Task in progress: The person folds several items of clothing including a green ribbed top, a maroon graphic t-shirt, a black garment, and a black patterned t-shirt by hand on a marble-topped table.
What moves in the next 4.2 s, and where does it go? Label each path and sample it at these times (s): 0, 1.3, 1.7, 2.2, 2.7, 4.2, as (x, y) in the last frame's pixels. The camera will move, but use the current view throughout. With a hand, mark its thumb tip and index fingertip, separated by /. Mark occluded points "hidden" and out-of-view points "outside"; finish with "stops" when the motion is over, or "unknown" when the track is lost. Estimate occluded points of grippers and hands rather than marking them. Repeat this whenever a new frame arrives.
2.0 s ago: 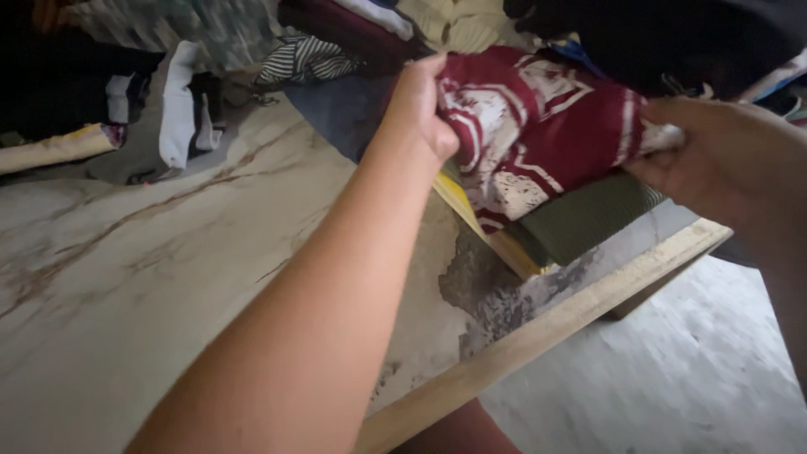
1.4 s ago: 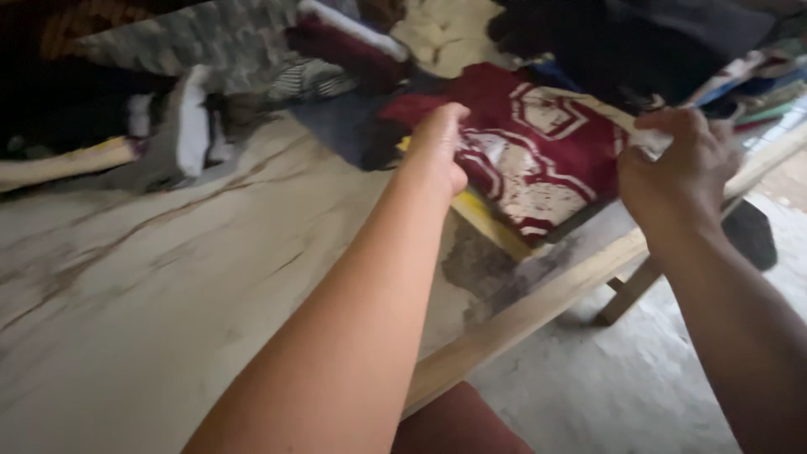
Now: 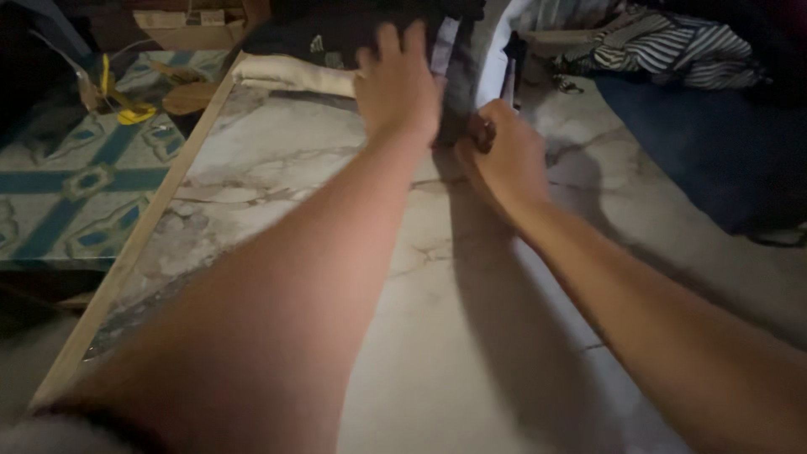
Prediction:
plain black strappy top: (334, 35) (274, 107) (310, 184) (409, 204) (396, 197) (485, 247)
black t-shirt with gold eagle pattern and grey inside: (422, 32) (690, 223) (665, 243) (658, 222) (567, 113) (567, 113)
left hand: (433, 77)/(414, 22) (112, 86)/(153, 94) (165, 182)/(188, 193) (342, 187)/(305, 185) (521, 234)/(531, 265) (400, 242)/(441, 215)
right hand: (465, 143)/(476, 127) (625, 178)/(667, 118) (667, 121)/(751, 56) (606, 161)/(637, 123) (476, 192)/(467, 119) (539, 175)/(536, 138)

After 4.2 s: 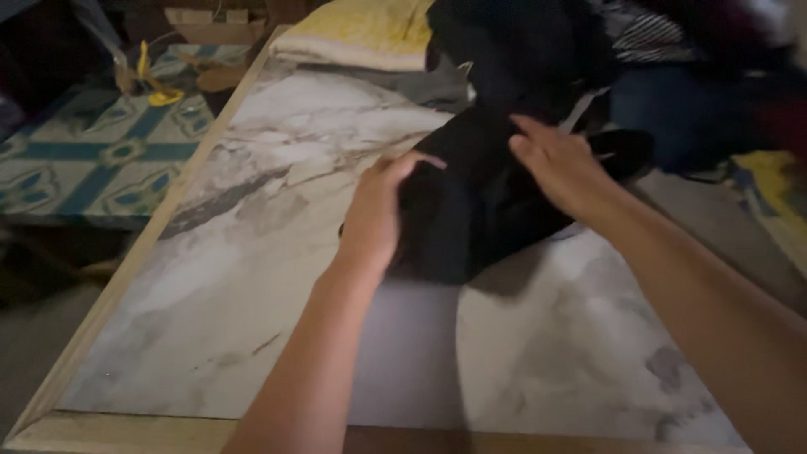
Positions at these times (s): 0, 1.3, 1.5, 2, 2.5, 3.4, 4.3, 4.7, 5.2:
plain black strappy top: (473, 195) (429, 201) (404, 221) (401, 251) (394, 254) (317, 246) (367, 214) (318, 207) (337, 202)
left hand: (405, 178)/(437, 160) (360, 195)/(331, 167) (308, 220)/(319, 188) (288, 167)/(273, 123) (340, 150)/(323, 131) (329, 347)/(345, 267) (234, 166)/(231, 167) (181, 173)/(165, 169) (239, 158)/(189, 127)
right hand: (516, 136)/(519, 113) (524, 195)/(544, 165) (495, 226)/(507, 192) (497, 136)/(488, 144) (535, 124)/(560, 75) (458, 357)/(394, 259) (506, 144)/(503, 131) (510, 160)/(514, 159) (482, 139)/(491, 126)

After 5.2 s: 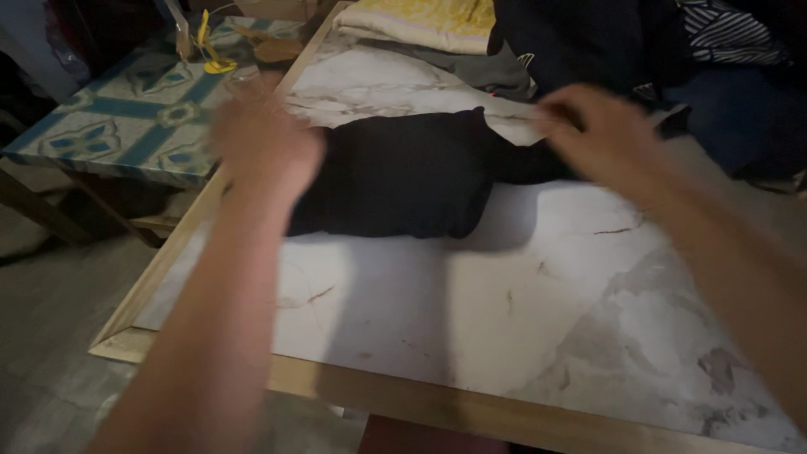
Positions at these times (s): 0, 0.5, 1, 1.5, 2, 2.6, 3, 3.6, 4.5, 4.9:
plain black strappy top: (391, 174) (428, 243) (457, 247) (523, 60) (476, 177) (486, 172) (617, 183) outside outside hidden
black t-shirt with gold eagle pattern and grey inside: (586, 53) (586, 53) (586, 53) (586, 53) (586, 53) (586, 53) (586, 53) (586, 53) (586, 53) (637, 68)
left hand: (305, 124)/(263, 90) (458, 171)/(422, 160) (501, 112)/(489, 98) outside (435, 151)/(385, 149) (470, 167)/(414, 159) (585, 112)/(590, 142) outside (622, 164)/(623, 137) (593, 142)/(584, 143)
right hand: (543, 123)/(551, 112) (501, 163)/(512, 143) (475, 182)/(522, 139) (588, 27)/(543, 28) (535, 184)/(568, 193) (515, 168)/(555, 152) (675, 150)/(688, 155) outside (691, 188)/(678, 167) (626, 175)/(632, 153)

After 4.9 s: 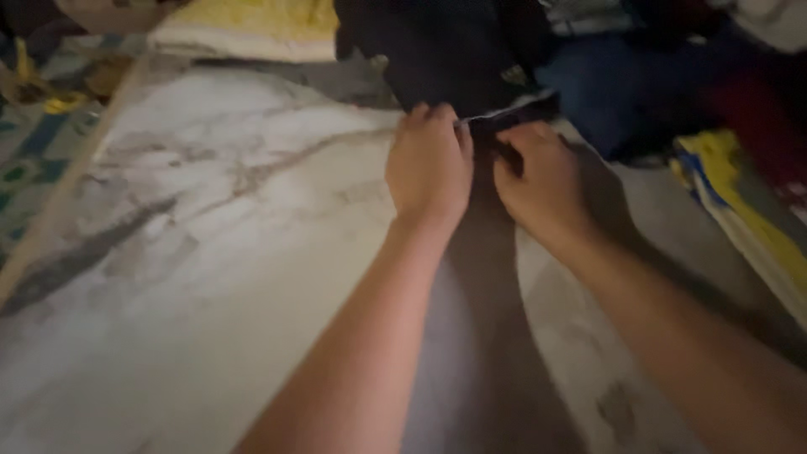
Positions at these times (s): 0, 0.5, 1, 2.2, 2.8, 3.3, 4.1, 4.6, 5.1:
black t-shirt with gold eagle pattern and grey inside: (448, 57) (444, 56) (449, 78) (327, 183) (351, 174) (368, 168) (393, 150) (289, 231) (315, 210)
left hand: (459, 129)/(452, 131) (465, 128)/(444, 113) (467, 149)/(443, 148) (162, 172)/(192, 155) (309, 199)/(331, 201) (307, 240)/(328, 236) (347, 191)/(332, 183) outside (31, 269)/(36, 247)
right hand: (500, 157)/(502, 133) (493, 124)/(496, 118) (476, 167)/(470, 165) (398, 138)/(421, 126) (313, 188)/(350, 126) (331, 272)/(356, 234) (417, 155)/(410, 160) (497, 145)/(488, 103) (556, 65)/(542, 53)

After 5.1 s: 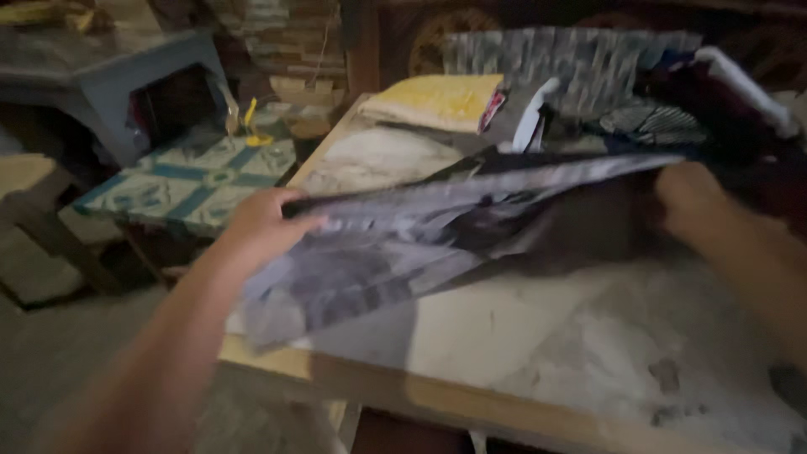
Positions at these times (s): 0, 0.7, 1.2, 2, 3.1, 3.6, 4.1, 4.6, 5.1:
black t-shirt with gold eagle pattern and grey inside: (467, 227) (469, 184) (481, 183) (475, 197) (464, 204) (469, 211) (477, 191) (477, 198) (475, 221)
left hand: (317, 218)/(312, 210) (422, 198)/(406, 196) (319, 133)/(296, 148) (304, 195)/(287, 147) (249, 259)/(257, 237) (346, 276)/(357, 241) (251, 224)/(263, 198) (252, 222)/(267, 215) (282, 196)/(269, 193)
right hand: (657, 169)/(647, 159) (475, 215)/(481, 182) (487, 220)/(488, 183) (665, 207)/(670, 188) (697, 233)/(683, 236) (677, 285)/(658, 257) (718, 227)/(714, 219) (784, 210)/(785, 212) (707, 202)/(740, 190)

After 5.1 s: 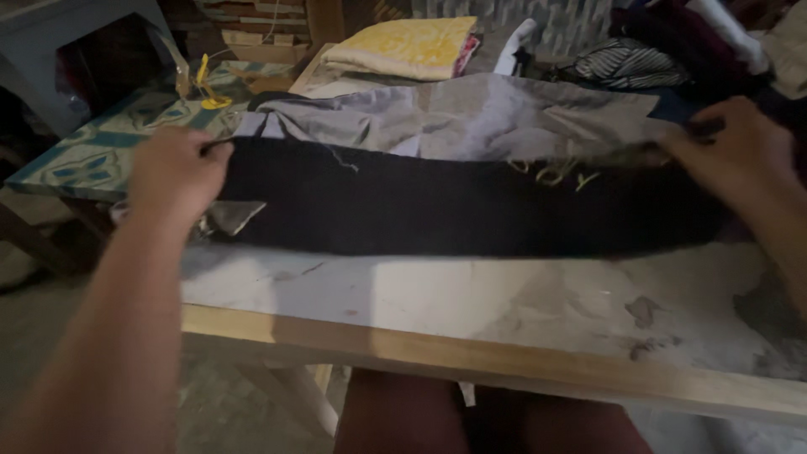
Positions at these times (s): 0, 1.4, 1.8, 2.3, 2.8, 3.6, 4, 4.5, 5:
black t-shirt with gold eagle pattern and grey inside: (441, 170) (406, 215) (417, 213) (427, 216) (418, 216) (418, 216) (435, 208) (470, 187) (479, 200)
left hand: (228, 153)/(215, 151) (236, 144)/(224, 119) (281, 141)/(276, 123) (256, 111)/(250, 115) (357, 148)/(346, 135) (431, 168)/(412, 142) (485, 219)/(451, 193) (452, 119)/(436, 116) (516, 179)/(504, 163)
right hand: (683, 140)/(716, 126) (532, 170)/(537, 145) (375, 251)/(357, 221) (380, 263)/(359, 233) (463, 140)/(463, 128) (529, 180)/(534, 152) (693, 193)/(718, 168) (747, 183)/(750, 178) (609, 159)/(606, 112)

